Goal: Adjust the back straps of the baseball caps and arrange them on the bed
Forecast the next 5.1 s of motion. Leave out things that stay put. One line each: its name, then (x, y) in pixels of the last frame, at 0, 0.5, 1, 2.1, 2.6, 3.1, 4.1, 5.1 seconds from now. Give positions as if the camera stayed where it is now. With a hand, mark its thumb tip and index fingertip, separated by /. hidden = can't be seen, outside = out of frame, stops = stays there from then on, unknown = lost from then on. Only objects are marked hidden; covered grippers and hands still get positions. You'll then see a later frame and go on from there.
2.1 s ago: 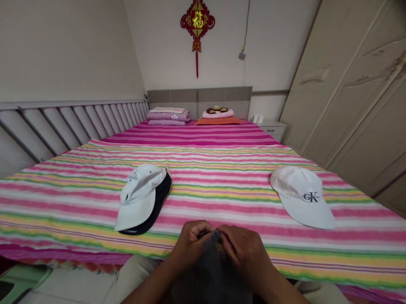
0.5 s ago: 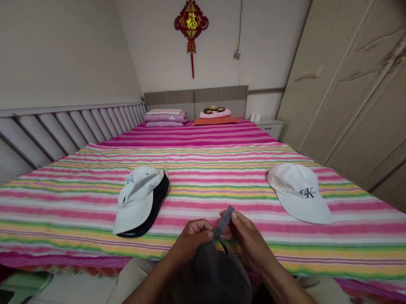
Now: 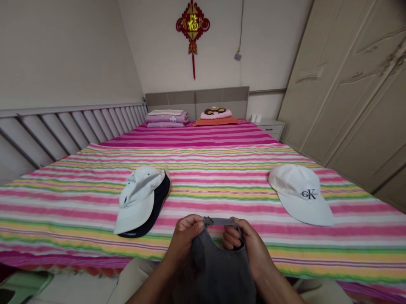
gray baseball cap with white script lettering: (219, 272) (213, 267) (210, 252) (135, 197) (140, 195) stops
white CK baseball cap: (301, 193) (301, 193) (301, 193) (301, 193) (301, 193) (301, 193) (208, 253) (214, 265)
left hand: (204, 222)/(205, 224) (204, 220)/(208, 220) (174, 245)/(179, 244) (118, 200)/(120, 199) (151, 191)/(145, 183) (149, 192)/(143, 183) (188, 213)/(191, 211) (187, 215)/(191, 221)
right hand: (233, 215)/(241, 236) (217, 238)/(213, 234) (237, 206)/(232, 205) (241, 225)/(238, 223) (244, 228)/(241, 224) (317, 222)/(323, 220) unknown

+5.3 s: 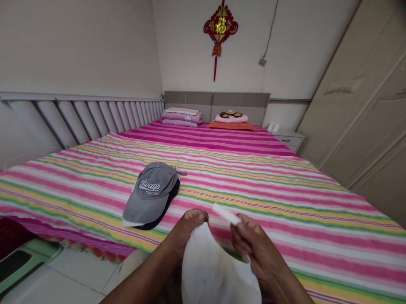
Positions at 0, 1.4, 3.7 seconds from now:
white CK baseball cap: (217, 274) (146, 176) (146, 191)
left hand: (204, 216)/(202, 223) (130, 184)/(136, 181) (206, 253)/(205, 254)
right hand: (236, 224)/(239, 232) (249, 224)/(245, 225) (231, 243)/(228, 250)

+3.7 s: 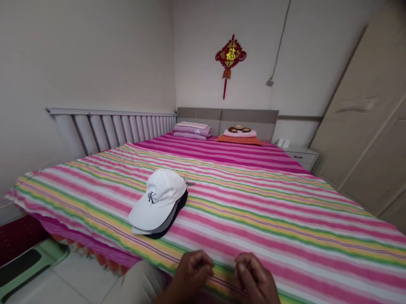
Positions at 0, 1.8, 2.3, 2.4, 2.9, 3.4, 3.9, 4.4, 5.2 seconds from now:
white CK baseball cap: (159, 198) (158, 198) (158, 192) (157, 187) (205, 229) (235, 270) (230, 289) outside outside
left hand: (214, 269)/(212, 271) (132, 225)/(131, 225) (135, 213)/(133, 211) (138, 210)/(135, 208) (194, 281)/(194, 243) (194, 267)/(206, 255) (203, 275)/(211, 266) (199, 259)/(215, 264) (220, 270)/(219, 271)

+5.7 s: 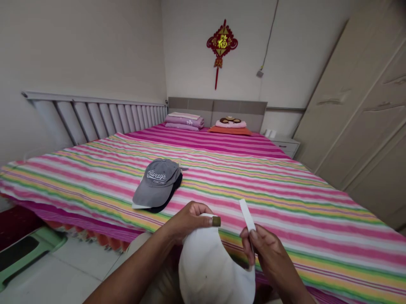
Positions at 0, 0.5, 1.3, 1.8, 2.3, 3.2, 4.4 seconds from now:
white CK baseball cap: (213, 269) (216, 275) (216, 280) (215, 282) (216, 281) (218, 278) (221, 288)
left hand: (216, 221)/(213, 222) (227, 228)/(225, 224) (215, 224)/(216, 221) (216, 226)/(216, 221) (218, 233)/(218, 221) (224, 241)/(225, 227) (217, 231)/(223, 232)
right hand: (249, 229)/(240, 233) (228, 228)/(232, 237) (235, 223)/(238, 238) (233, 225)/(241, 240) (233, 226)/(239, 240) (232, 230)/(234, 239) (228, 235)/(233, 246)

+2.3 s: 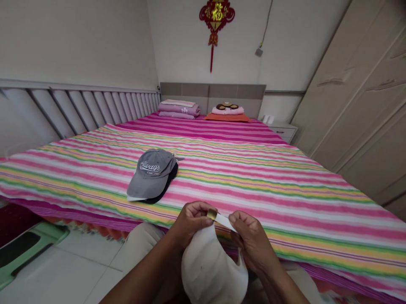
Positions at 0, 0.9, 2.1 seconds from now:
left hand: (213, 222)/(213, 210) (219, 229)/(220, 216) (212, 221)/(219, 220)
right hand: (229, 214)/(235, 227) (228, 219)/(229, 227) (223, 224)/(229, 234)

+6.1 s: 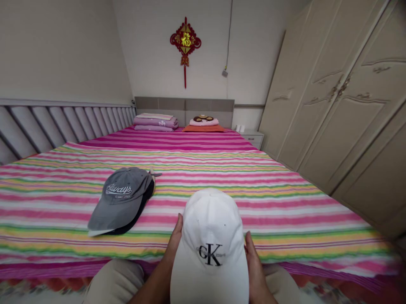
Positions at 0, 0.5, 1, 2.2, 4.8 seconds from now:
gray baseball cap with white script lettering: (121, 197) (121, 197) (121, 197) (121, 197) (178, 216)
white CK baseball cap: (211, 245) (211, 241) (225, 223) (263, 189) (257, 193)
left hand: (189, 215)/(214, 217) (189, 213)/(214, 215) (197, 201)/(213, 198) (198, 222)/(204, 226) (163, 248)/(161, 233)
right hand: (242, 230)/(223, 235) (245, 228)/(219, 228) (252, 253)/(245, 236) (280, 208)/(281, 201) (225, 223)/(203, 231)

